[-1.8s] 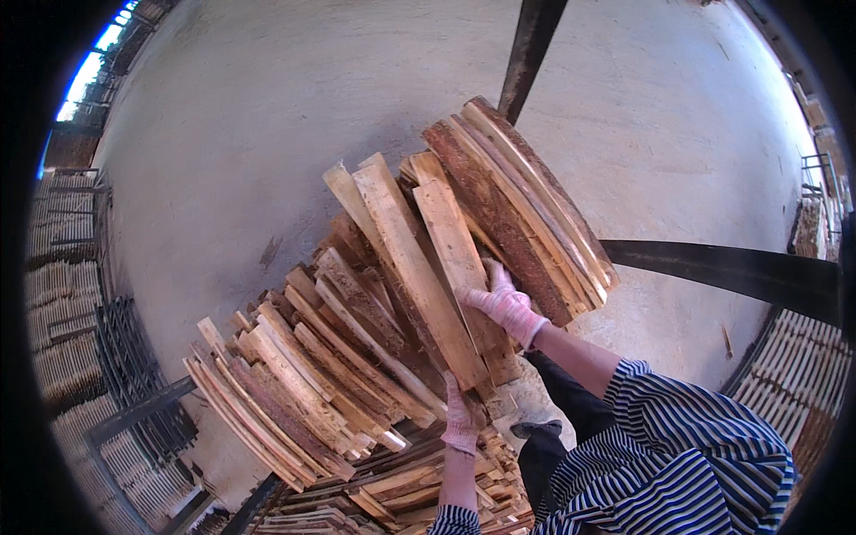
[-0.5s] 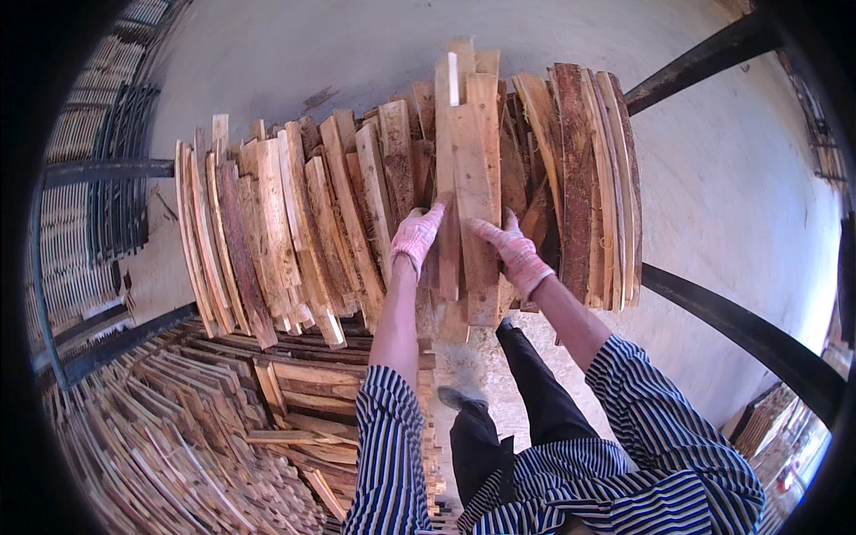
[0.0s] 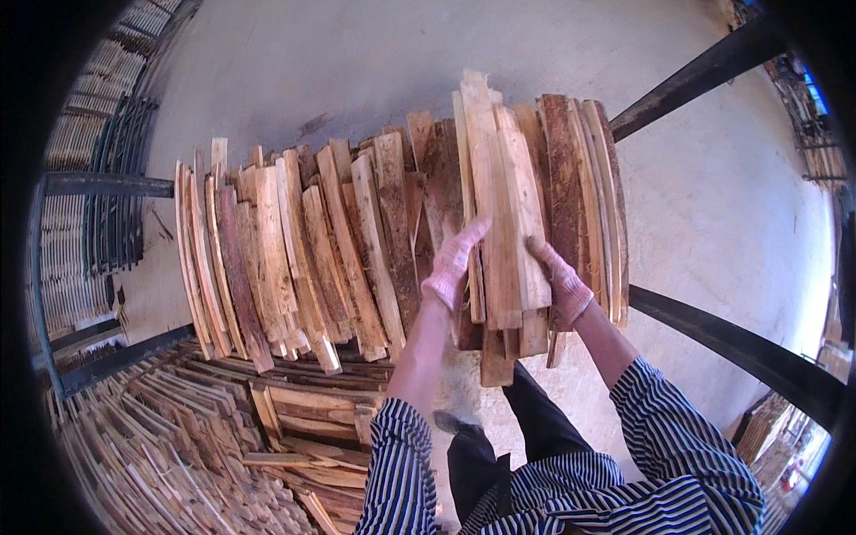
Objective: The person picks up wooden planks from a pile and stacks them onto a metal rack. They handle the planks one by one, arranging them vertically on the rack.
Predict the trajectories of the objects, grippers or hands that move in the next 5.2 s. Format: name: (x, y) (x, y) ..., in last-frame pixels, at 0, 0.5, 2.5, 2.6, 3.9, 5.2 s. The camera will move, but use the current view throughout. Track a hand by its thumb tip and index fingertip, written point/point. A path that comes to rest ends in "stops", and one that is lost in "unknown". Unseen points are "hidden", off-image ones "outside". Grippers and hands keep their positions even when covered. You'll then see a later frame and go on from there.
bundle of wooden planks: (502, 221) (528, 323) outside outside hidden hidden
long pale plank: hidden hidden hidden hidden outside (332, 513)
long pale plank: hidden hidden hidden hidden (342, 527) (323, 474)
dark brown plank: hidden hidden hidden hidden outside (366, 527)
left hand: (481, 226)/(475, 216) (541, 384)/(538, 362) outside outside outside outside
right hand: (532, 243)/(509, 258) (562, 322)/(544, 320) outside outside outside/(351, 521) (383, 534)/(358, 520)

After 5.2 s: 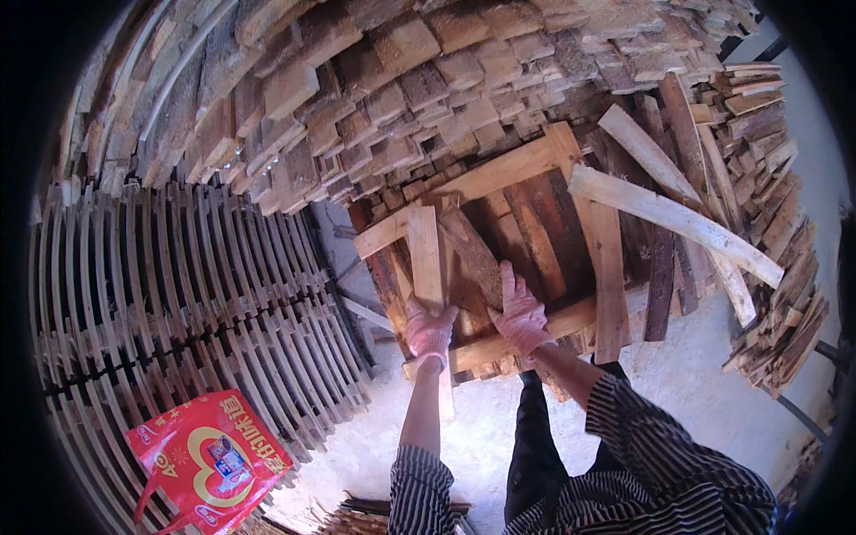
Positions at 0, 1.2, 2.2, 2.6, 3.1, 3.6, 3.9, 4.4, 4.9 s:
long pale plank: (679, 218) (679, 218) (679, 218) (679, 218) (679, 218) (685, 229) (684, 231) (706, 239) (807, 225)
long pale plank: (685, 201) (685, 201) (685, 201) (685, 201) (685, 201) (685, 201) (684, 211) (715, 242) (811, 228)
light tan plank: (428, 297) (373, 298) (370, 293) stops
dark brown plank: (492, 278) (527, 262) (406, 282) stops
short tan plank: (609, 281) (609, 281) (606, 285) (429, 319) (430, 311) (408, 325) stops
orange-brown plank: (588, 221) (588, 221) (588, 221) (588, 221) (588, 221) (588, 221) (588, 221) (602, 247) (581, 239)
left hand: (453, 310)/(413, 296) (398, 287)/(373, 290) (378, 269)/(369, 270) (384, 261)/(365, 257) (404, 254)/(393, 254) (367, 271)/(359, 275) (360, 266)/(342, 268) (602, 248)/(556, 218) (590, 242)/(545, 216)
right hand: (489, 314)/(511, 261) (514, 272)/(525, 228) (588, 288)/(608, 252) (414, 318)/(417, 281) (424, 306)/(450, 283) (651, 238)/(667, 201) (665, 249)/(668, 210) (685, 254)/(693, 217) (802, 252)/(810, 229)

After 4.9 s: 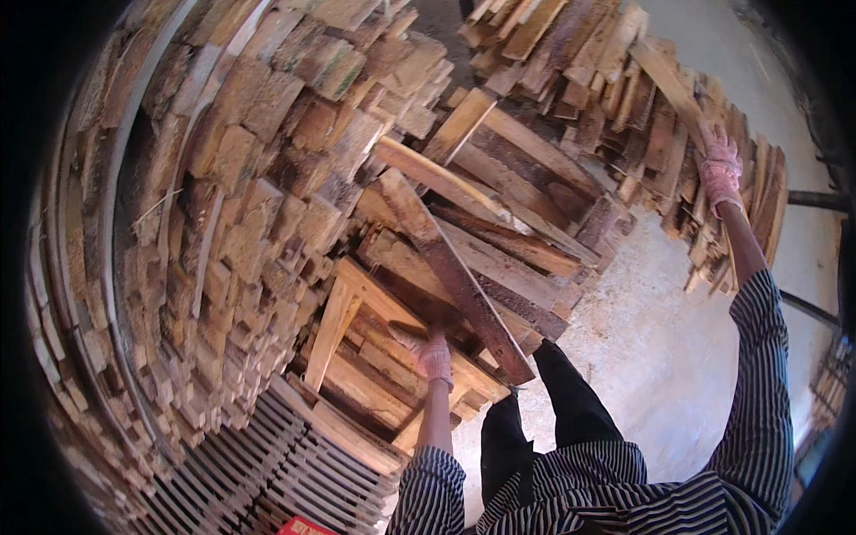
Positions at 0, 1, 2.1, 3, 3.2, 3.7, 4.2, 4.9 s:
long pale plank: (695, 118) (711, 155) stops
long pale plank: (702, 120) (695, 201) stops
orange-brown plank: (421, 334) (385, 406) (370, 397) hidden hidden hidden hidden hidden
dark reddish bark plank: (457, 274) (457, 274) (396, 375) (354, 418) stops
rough gray-brown plank: (461, 288) (461, 288) (461, 288) (461, 288) (442, 284) (440, 282) (417, 312) (361, 429)
rough brown plank: hidden hidden hidden hidden hidden (469, 273) (469, 273) (447, 279)
gray weathered plank: hidden (465, 273) (465, 273) (465, 273) (465, 273) (485, 241) (493, 239) (493, 239)
left hand: (434, 327)/(386, 332) (413, 403)/(367, 416) (339, 411)/(332, 404) (333, 420)/(323, 415) (327, 426)/(321, 424) (425, 330)/(412, 314) (421, 326)/(421, 311) (360, 436)/(366, 417)
right hand: (704, 154)/(702, 118) (400, 388)/(398, 347) (385, 383)/(375, 357) (449, 299)/(443, 269) (449, 303)/(438, 275) (489, 271)/(480, 229) (487, 278)/(472, 256) (434, 290)/(426, 246)

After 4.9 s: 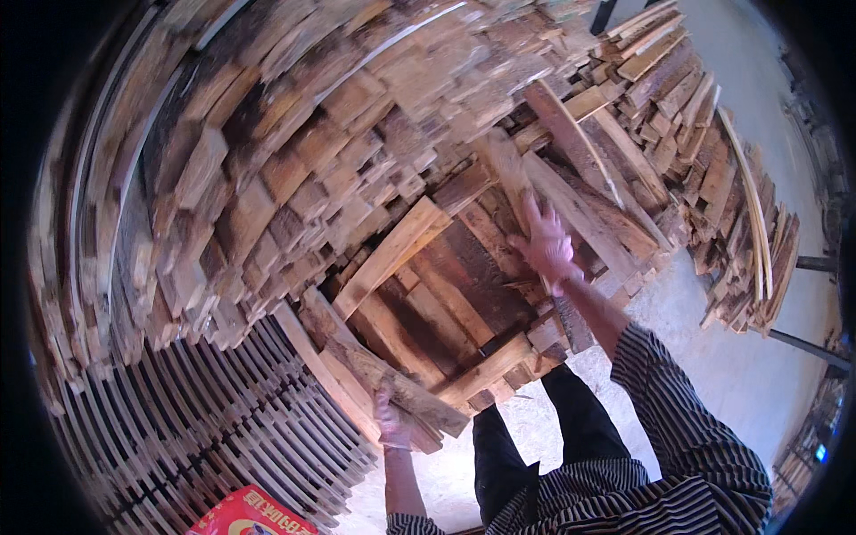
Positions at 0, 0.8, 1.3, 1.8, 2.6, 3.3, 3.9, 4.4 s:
long pale plank: (753, 198) (753, 198) (753, 198) (753, 198) (753, 198) (753, 198) (774, 209) (778, 237)
long pale plank: (746, 207) (746, 207) (746, 207) (746, 207) (746, 207) (746, 207) (782, 207) (774, 237)
rough gray-brown plank: (388, 377) (367, 396) (366, 393) hidden hidden hidden hidden hidden
rough brown plank: (535, 234) (381, 354) (387, 345) (382, 347) (375, 374) hidden hidden hidden
gray weathered plank: (582, 214) (582, 214) (588, 203) (412, 353) (393, 357) hidden hidden hidden
left hand: (383, 386)/(393, 368) (350, 396)/(362, 381) (350, 390)/(358, 376) (391, 358)/(416, 346) (350, 399)/(346, 391) (643, 300)/(636, 285) (687, 204)/(670, 213) (717, 215)/(704, 218)
right hand: (521, 240)/(531, 193) (359, 370)/(367, 323) (597, 228)/(587, 194) (430, 392)/(418, 356) (394, 379)/(384, 347) (714, 234)/(744, 216) (765, 237)/(775, 220) (737, 186)/(736, 196)

